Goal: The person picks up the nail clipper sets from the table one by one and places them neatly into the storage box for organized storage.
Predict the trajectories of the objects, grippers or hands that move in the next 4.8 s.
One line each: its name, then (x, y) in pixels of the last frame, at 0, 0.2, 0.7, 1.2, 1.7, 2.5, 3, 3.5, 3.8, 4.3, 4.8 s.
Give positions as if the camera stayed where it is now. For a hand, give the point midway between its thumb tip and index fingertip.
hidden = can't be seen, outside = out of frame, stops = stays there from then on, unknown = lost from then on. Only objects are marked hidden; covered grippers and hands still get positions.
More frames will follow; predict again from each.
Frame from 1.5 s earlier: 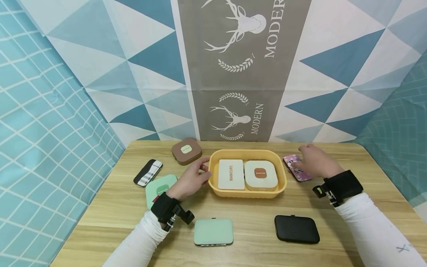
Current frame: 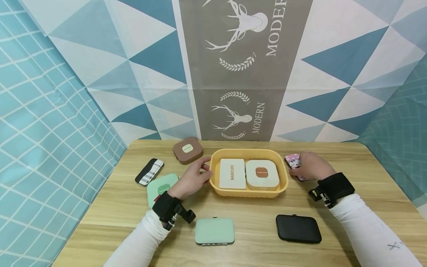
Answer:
pink cartoon nail clipper case: (297, 166) (297, 166) (300, 163) (303, 160) (304, 156) (295, 150) (283, 149) (273, 151) (269, 153) (264, 157) (262, 159)
right hand: (292, 171) (292, 171) (296, 165) (299, 161) (300, 157) (291, 151) (279, 150) (269, 153) (266, 155) (259, 158) (257, 161)

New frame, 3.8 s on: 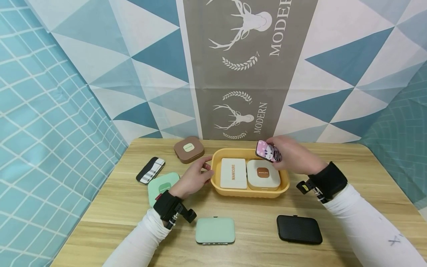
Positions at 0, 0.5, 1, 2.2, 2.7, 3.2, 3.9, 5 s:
pink cartoon nail clipper case: (271, 153) (266, 157) (264, 159) (262, 164) stops
right hand: (267, 155) (261, 158) (259, 161) (256, 169) (256, 169) (256, 170) (261, 168) (274, 176)

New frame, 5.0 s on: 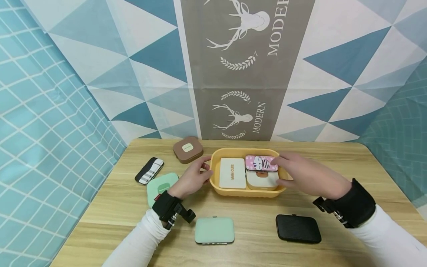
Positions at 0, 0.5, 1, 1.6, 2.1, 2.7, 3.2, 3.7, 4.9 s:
right hand: (273, 176) (278, 193) (281, 207) (285, 228) (287, 234) stops

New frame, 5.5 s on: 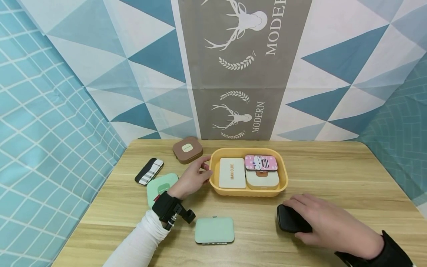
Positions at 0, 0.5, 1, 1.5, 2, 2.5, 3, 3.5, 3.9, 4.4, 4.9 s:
black nail clipper case: (299, 220) (296, 212) (291, 202) (285, 193) (280, 183) (273, 176) (268, 174) (266, 175) (264, 177) stops
right hand: (286, 223) (284, 213) (279, 204) (274, 194) (268, 185) (260, 175) (252, 176) (251, 177) stops

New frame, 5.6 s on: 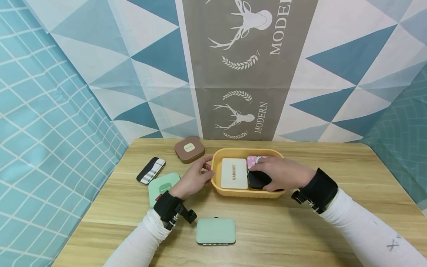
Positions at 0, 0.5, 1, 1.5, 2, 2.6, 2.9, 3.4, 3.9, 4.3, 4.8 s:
right hand: (254, 182) (255, 183) (255, 183) (255, 183) (257, 178) (264, 169) (267, 166) (275, 159) (282, 160) (283, 163) (283, 164)

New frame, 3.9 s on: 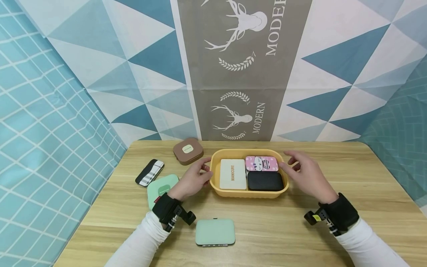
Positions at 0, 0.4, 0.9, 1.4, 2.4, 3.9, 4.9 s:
left hand: (209, 166) (209, 166) (209, 166) (209, 166) (209, 165) (195, 159) (180, 178)

